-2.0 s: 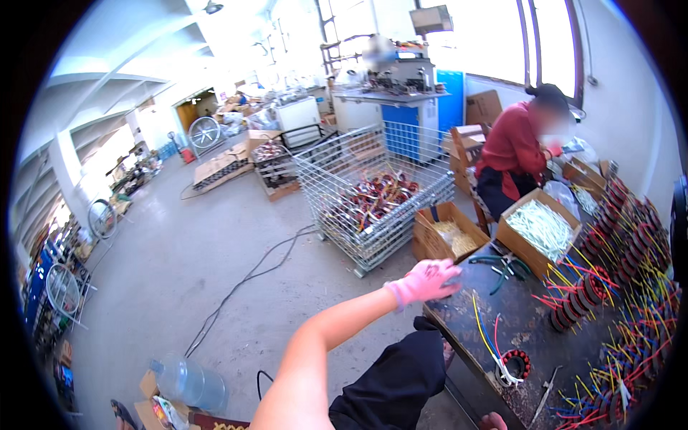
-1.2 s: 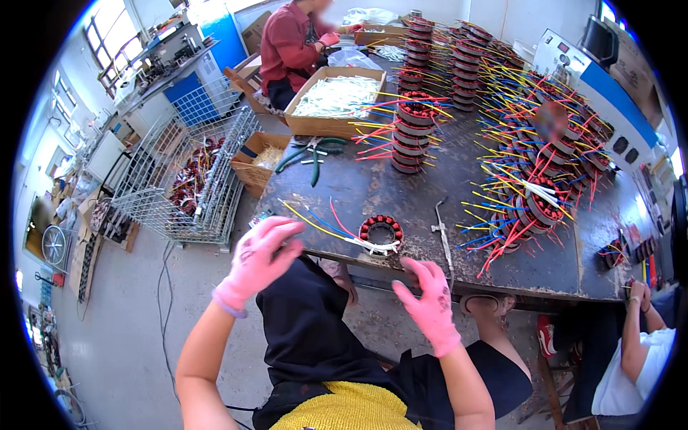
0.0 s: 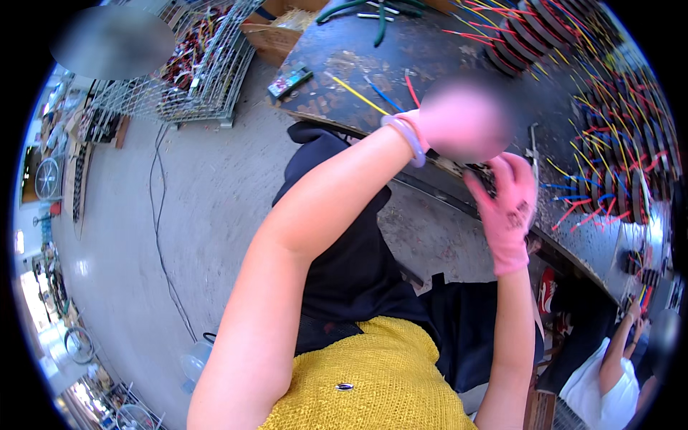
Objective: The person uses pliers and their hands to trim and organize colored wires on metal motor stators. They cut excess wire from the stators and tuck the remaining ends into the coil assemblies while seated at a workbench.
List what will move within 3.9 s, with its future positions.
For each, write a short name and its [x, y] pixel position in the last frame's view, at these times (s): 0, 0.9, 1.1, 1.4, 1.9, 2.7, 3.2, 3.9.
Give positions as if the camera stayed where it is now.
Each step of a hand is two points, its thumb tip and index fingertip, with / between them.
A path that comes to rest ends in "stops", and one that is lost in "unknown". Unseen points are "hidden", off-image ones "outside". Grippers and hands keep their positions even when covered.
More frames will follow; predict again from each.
red-wound motor stator with red, blue and yellow leads: hidden [474, 151] [479, 154] [476, 156] [492, 160] [474, 145] [482, 150] [482, 152]
left hand: [491, 143]/[497, 134] [485, 132]/[488, 126] [488, 140]/[490, 132] [490, 138]/[496, 128] [498, 151]/[512, 137] [438, 247]/[440, 226] [441, 172]/[466, 150] [479, 159]/[478, 153]
right hand: [473, 178]/[488, 156] [486, 177]/[491, 169] [487, 185]/[496, 179] [477, 219]/[492, 203] [491, 214]/[498, 196] [452, 167]/[462, 148] [467, 174]/[473, 161] [469, 207]/[475, 191]

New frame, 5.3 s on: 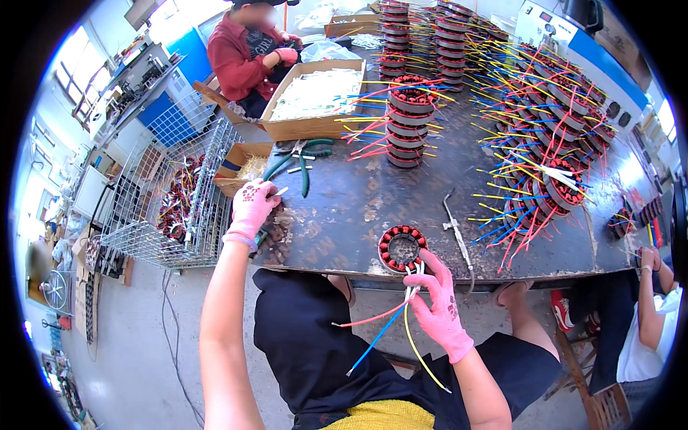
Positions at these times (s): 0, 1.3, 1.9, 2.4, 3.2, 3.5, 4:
left hand: [279, 199]/[274, 194] [378, 280]/[394, 278] [367, 250]/[387, 240] [394, 283]/[419, 241] [401, 285]/[421, 240] [400, 285]/[421, 239] [402, 263]/[420, 245]
right hand: [410, 298]/[408, 281] [412, 297]/[414, 281] [404, 281]/[377, 284] [395, 294]/[385, 304] [430, 280]/[424, 264] [429, 259]/[426, 251] [418, 248]/[411, 240]

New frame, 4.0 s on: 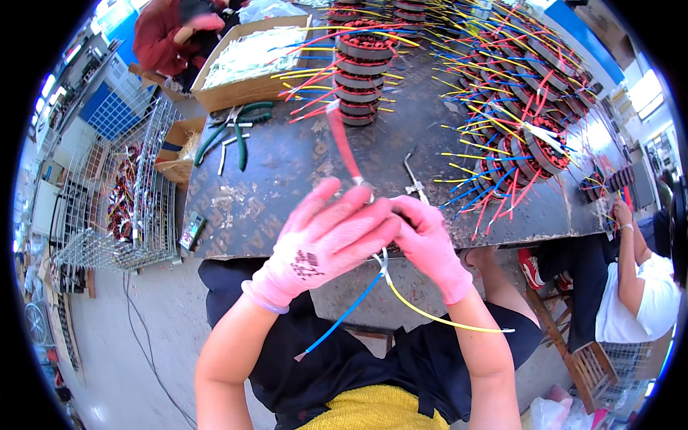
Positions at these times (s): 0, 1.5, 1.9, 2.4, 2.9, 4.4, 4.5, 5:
left hand: [362, 239]/[383, 217] [363, 234]/[374, 219] [363, 244]/[376, 210] [343, 276]/[378, 209] [360, 259]/[376, 204] [362, 260]/[376, 220] [361, 280]/[381, 217] [354, 263]/[380, 207]
right hand: [381, 219]/[371, 210] [402, 232]/[397, 243] [416, 229]/[409, 242] [405, 268]/[407, 256] [385, 246]/[380, 231] [397, 238]/[396, 249] [397, 239]/[400, 249] [388, 260]/[385, 239]

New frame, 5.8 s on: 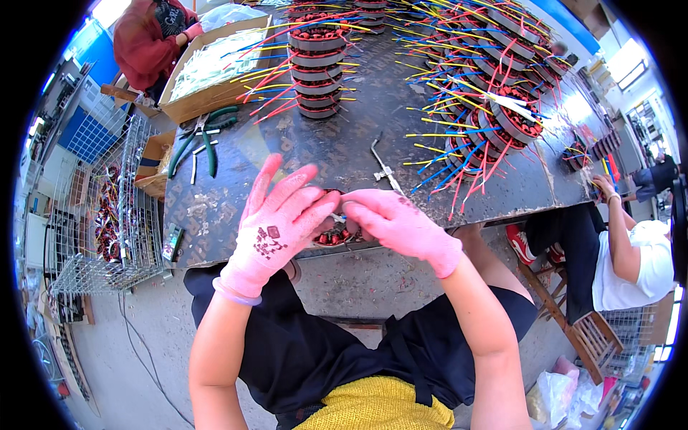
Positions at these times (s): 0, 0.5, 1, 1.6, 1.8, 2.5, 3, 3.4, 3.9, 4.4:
left hand: [320, 226]/[333, 199] [308, 215]/[317, 202] [315, 216]/[327, 205] [319, 227]/[331, 216] [317, 228]/[331, 218] [316, 231]/[329, 219] [323, 258]/[329, 218] [296, 242]/[313, 220] [300, 244]/[314, 217] [338, 263]/[339, 188]
right hand: [349, 211]/[341, 213] [348, 231]/[347, 218] [365, 227]/[361, 216] [372, 230]/[372, 220] [385, 235]/[380, 223] [369, 230]/[371, 237] [369, 233]/[376, 242] stops

